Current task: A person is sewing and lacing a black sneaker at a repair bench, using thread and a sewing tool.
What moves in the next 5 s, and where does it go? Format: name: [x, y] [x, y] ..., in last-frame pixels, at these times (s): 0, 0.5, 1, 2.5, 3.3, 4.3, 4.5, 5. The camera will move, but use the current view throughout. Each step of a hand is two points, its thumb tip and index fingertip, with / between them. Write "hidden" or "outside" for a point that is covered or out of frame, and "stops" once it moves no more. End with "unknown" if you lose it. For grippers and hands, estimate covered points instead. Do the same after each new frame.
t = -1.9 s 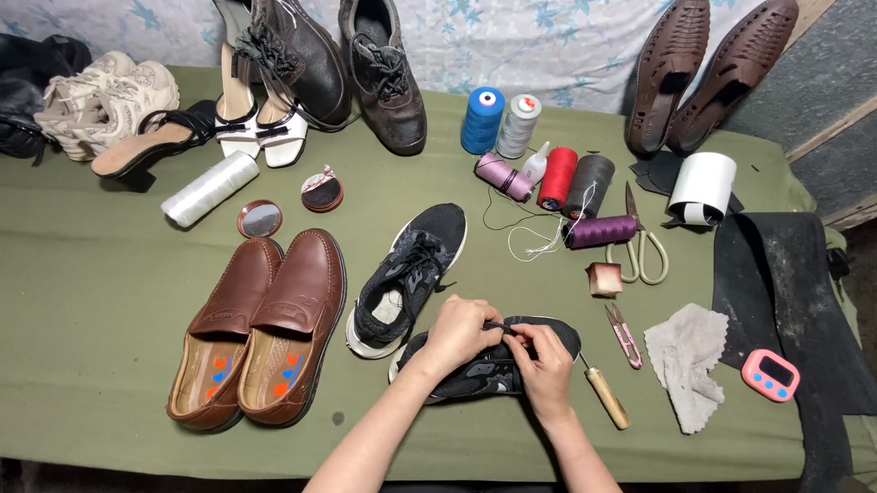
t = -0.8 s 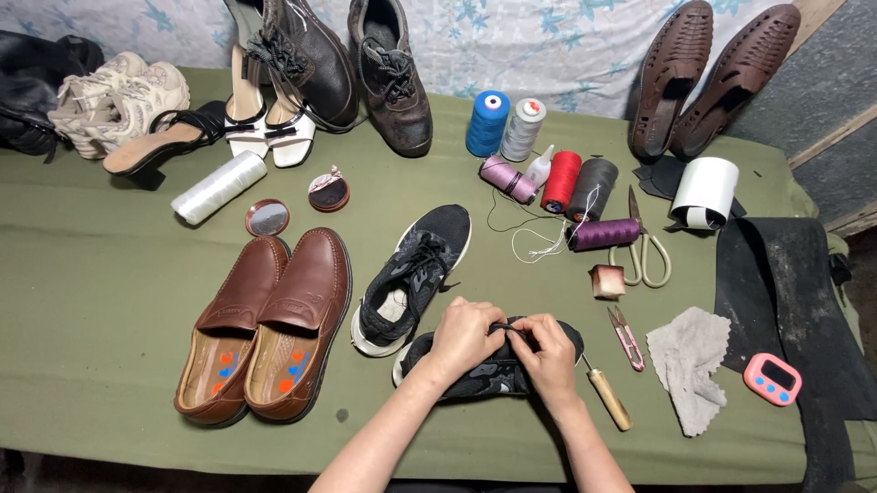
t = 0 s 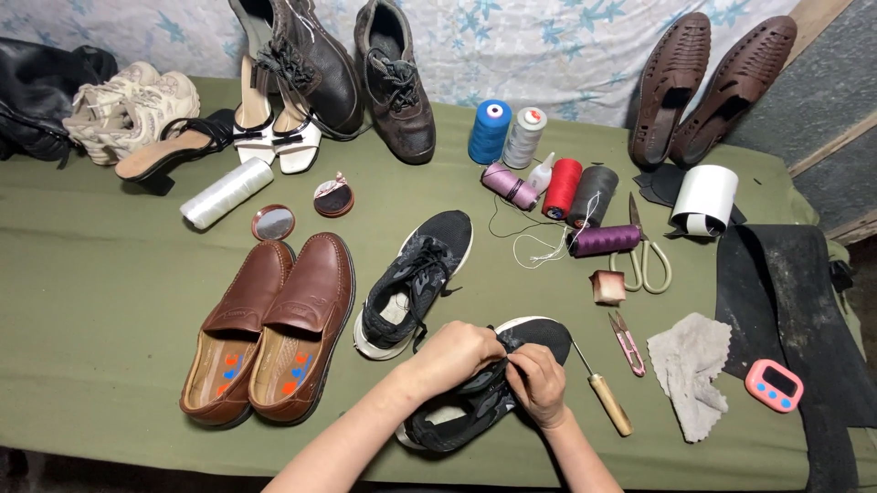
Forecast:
black sneaker with white sole: [485, 386] [481, 387] [477, 390] [475, 392] [476, 382] [518, 381] stops
black shoelace: [504, 356] [498, 345] [486, 344] [463, 342] [502, 350] [533, 376] [529, 377] [524, 380]
left hand: [487, 359]/[490, 365] [487, 352]/[485, 358] [472, 345]/[473, 350] [417, 313]/[420, 314] [484, 395]/[496, 381] [514, 394]/[507, 370] [514, 398]/[508, 371] [512, 398]/[506, 383]
right hand: [510, 364]/[512, 358] [502, 356]/[503, 352] [497, 355]/[497, 350] [510, 336]/[497, 334] [616, 342]/[594, 358] [560, 384]/[548, 375] [547, 383]/[536, 369] [538, 388]/[530, 381]

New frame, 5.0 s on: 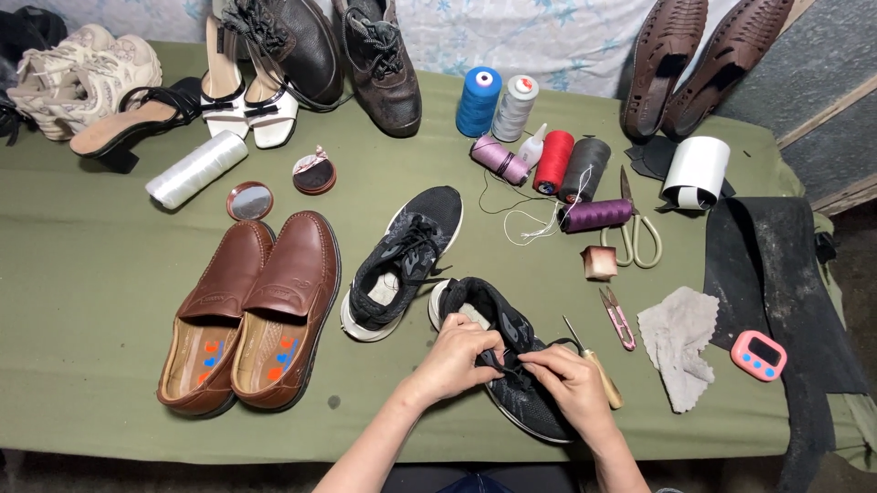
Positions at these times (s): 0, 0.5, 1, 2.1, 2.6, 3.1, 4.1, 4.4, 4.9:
black shoelace: [515, 359] [510, 352] [508, 357] [490, 360] [485, 376] [484, 375] stops
left hand: [503, 377]/[497, 362] [502, 361]/[500, 345] [501, 360]/[499, 344] [480, 360]/[476, 357] [476, 358]/[479, 360] [479, 360]/[479, 358] stops
right hand: [529, 367]/[521, 360] [518, 356]/[513, 360] [511, 370]/[506, 367] [508, 358]/[500, 349] [493, 363]/[494, 356] [488, 355]/[491, 352] [485, 352]/[483, 324] [486, 348]/[486, 342] [487, 346]/[488, 343]

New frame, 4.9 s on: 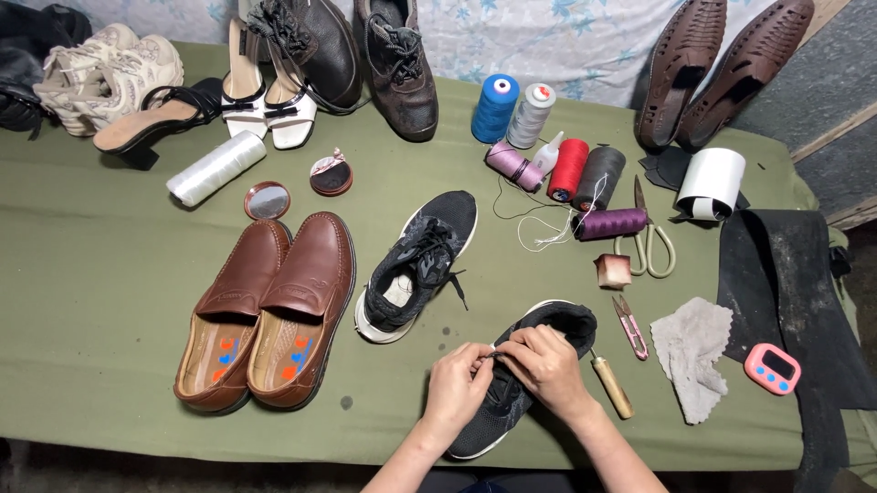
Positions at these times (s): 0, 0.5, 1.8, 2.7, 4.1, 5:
black sneaker with white sole: [515, 377] [516, 378] [520, 382] [512, 379] [480, 349] [502, 335]
black shoelace: [500, 373] [501, 369] [506, 378] [494, 363] [475, 353] [517, 342]
left hand: [488, 361]/[492, 355] [497, 365]/[499, 363] [503, 367]/[503, 366] [453, 323]/[457, 325] [447, 355]/[447, 363] [504, 350]/[506, 331]
right hand: [502, 350]/[502, 346] [506, 360]/[509, 359] [515, 370]/[516, 365] [563, 360]/[556, 340] [634, 313]/[623, 325] [559, 321]/[560, 312]

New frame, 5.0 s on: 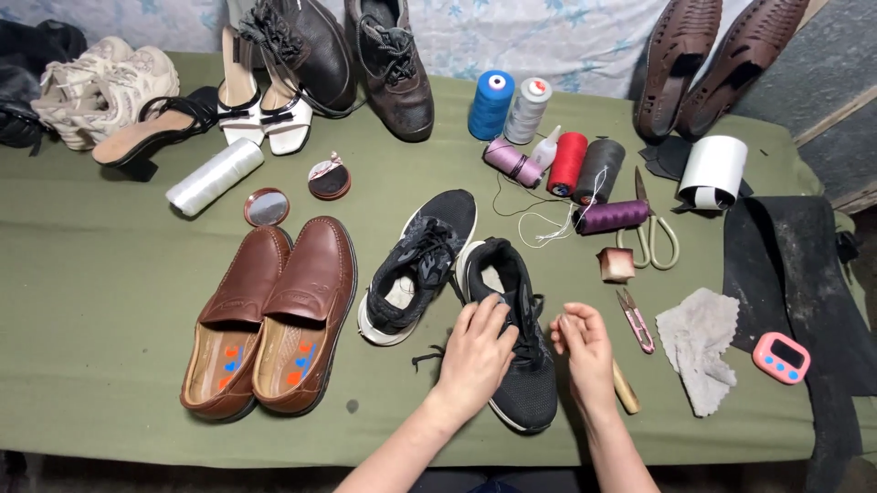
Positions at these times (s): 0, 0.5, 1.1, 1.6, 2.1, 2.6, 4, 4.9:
left hand: [509, 351]/[511, 332] [502, 330]/[504, 313] [503, 350]/[500, 352] [491, 354]/[497, 346] [492, 343]/[487, 326] [500, 345]/[492, 341] [483, 353]/[489, 350] [485, 346]/[483, 352]
right hand: [564, 320]/[565, 310] [537, 356]/[543, 350] [523, 352]/[527, 334] [548, 339]/[542, 320] [541, 344]/[540, 339] [550, 337]/[538, 338] [532, 347]/[534, 347] [528, 348]/[527, 342]

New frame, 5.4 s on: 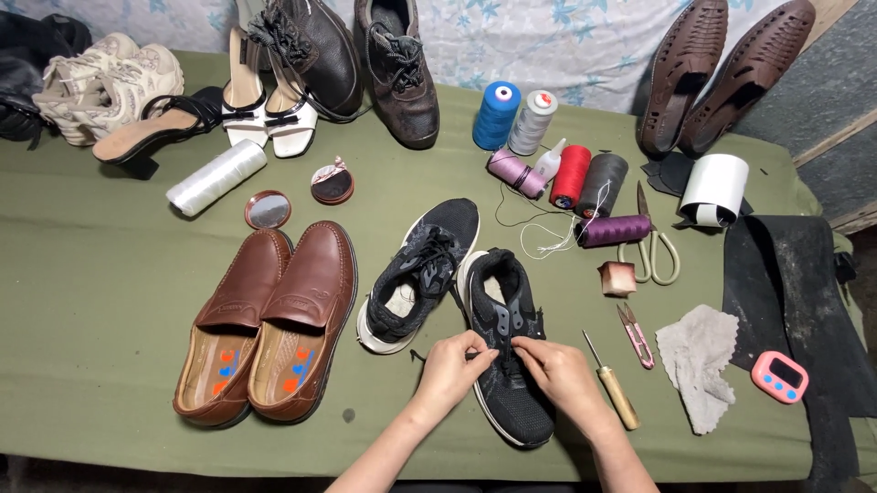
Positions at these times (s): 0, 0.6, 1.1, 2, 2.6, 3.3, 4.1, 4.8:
black shoelace: [506, 356] [504, 355] [502, 356] [517, 355] [520, 354] stops
left hand: [496, 351]/[486, 360] [493, 351]/[488, 358] [491, 354]/[483, 359] [502, 355]/[487, 360] [510, 368]/[508, 361] [507, 355]/[503, 365] [517, 354]/[507, 364] [512, 359]/[512, 353]
right hand: [517, 353]/[512, 342] [513, 350]/[519, 363] [509, 354]/[516, 361] [549, 348]/[544, 344] [531, 346]/[524, 337] [535, 344]/[536, 346] [544, 346]/[549, 351] [534, 350]/[534, 348]

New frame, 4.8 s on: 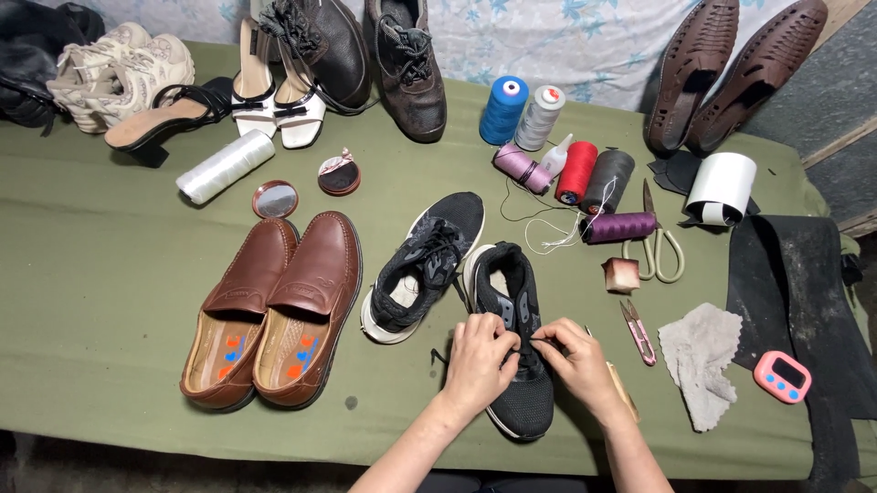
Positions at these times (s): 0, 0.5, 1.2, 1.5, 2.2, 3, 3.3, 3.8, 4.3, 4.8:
left hand: [514, 352]/[513, 345] [511, 360]/[516, 337] [519, 347]/[525, 338] [516, 346]/[522, 339] [517, 345]/[520, 340] [519, 346]/[522, 341] [489, 331]/[486, 301] [514, 350]/[516, 335] [504, 343]/[491, 321] [489, 336]/[492, 350]

